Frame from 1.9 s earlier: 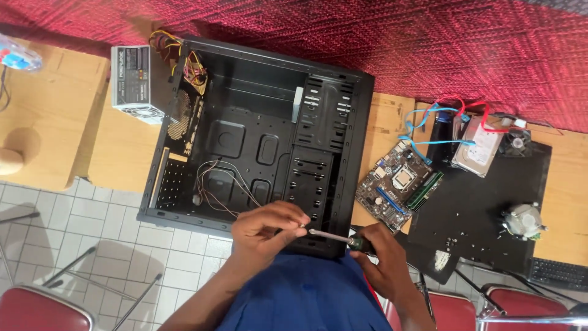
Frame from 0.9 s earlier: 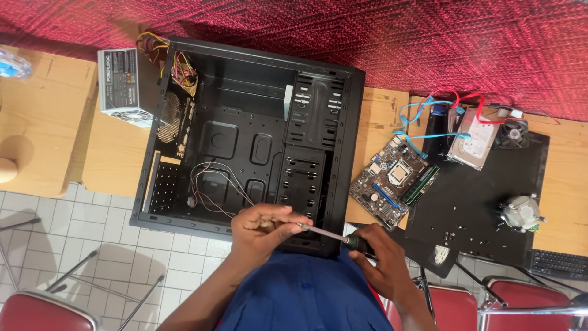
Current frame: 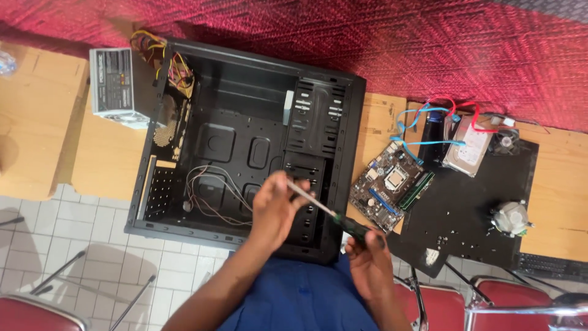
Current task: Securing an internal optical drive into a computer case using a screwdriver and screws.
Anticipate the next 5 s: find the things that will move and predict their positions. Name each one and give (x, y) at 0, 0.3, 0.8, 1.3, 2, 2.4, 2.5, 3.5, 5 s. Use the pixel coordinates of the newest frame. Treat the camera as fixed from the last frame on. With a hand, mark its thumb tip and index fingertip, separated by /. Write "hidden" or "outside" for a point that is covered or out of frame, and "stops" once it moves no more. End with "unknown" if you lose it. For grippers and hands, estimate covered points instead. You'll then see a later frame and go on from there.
green-handled screwdriver: (338, 218) (333, 179) (348, 129) (341, 93) (320, 84) (348, 99) (350, 104) (317, 88) (322, 91)
small metal screw: (288, 182) (302, 128) (304, 112) (297, 109) (283, 107) (297, 110) (299, 113) (280, 106) (285, 108)
left hand: (281, 183)/(287, 182) (299, 129)/(306, 127) (313, 115)/(317, 117) (311, 113)/(315, 112) (317, 130)/(326, 124) (280, 123)/(272, 99) (294, 127)/(280, 96) (304, 134)/(291, 100) (302, 133)/(295, 100)
right hand: (370, 237)/(367, 232) (340, 213)/(352, 204) (355, 150)/(357, 132) (349, 91)/(345, 78) (338, 76)/(338, 66) (375, 96)/(374, 89) (380, 101)/(378, 93) (337, 71)/(338, 74) (354, 91)/(348, 73)

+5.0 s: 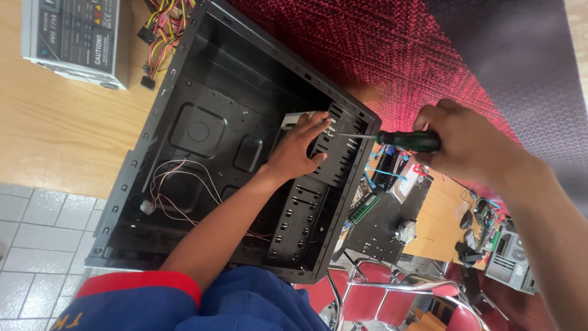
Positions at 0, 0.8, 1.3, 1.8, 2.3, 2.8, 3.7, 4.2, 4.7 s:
left hand: (325, 155)/(330, 120) (324, 154)/(330, 120) (323, 154)/(329, 121) (323, 154)/(328, 120) (323, 154)/(328, 121) (323, 155)/(329, 122) (323, 153)/(315, 109) stops
right hand: (422, 158)/(420, 137) (411, 149)/(414, 130) (423, 141)/(415, 132) (415, 170)/(411, 130) (412, 154)/(419, 140) (408, 158)/(423, 143) (426, 152)/(419, 146) (416, 155)/(421, 139) (426, 156)/(417, 128)

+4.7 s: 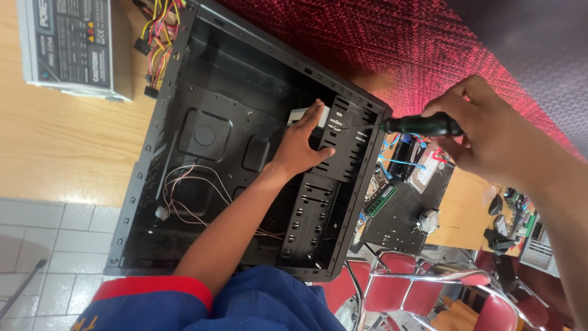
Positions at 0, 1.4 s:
right hand: (442, 147)/(429, 117) (425, 135)/(417, 120)

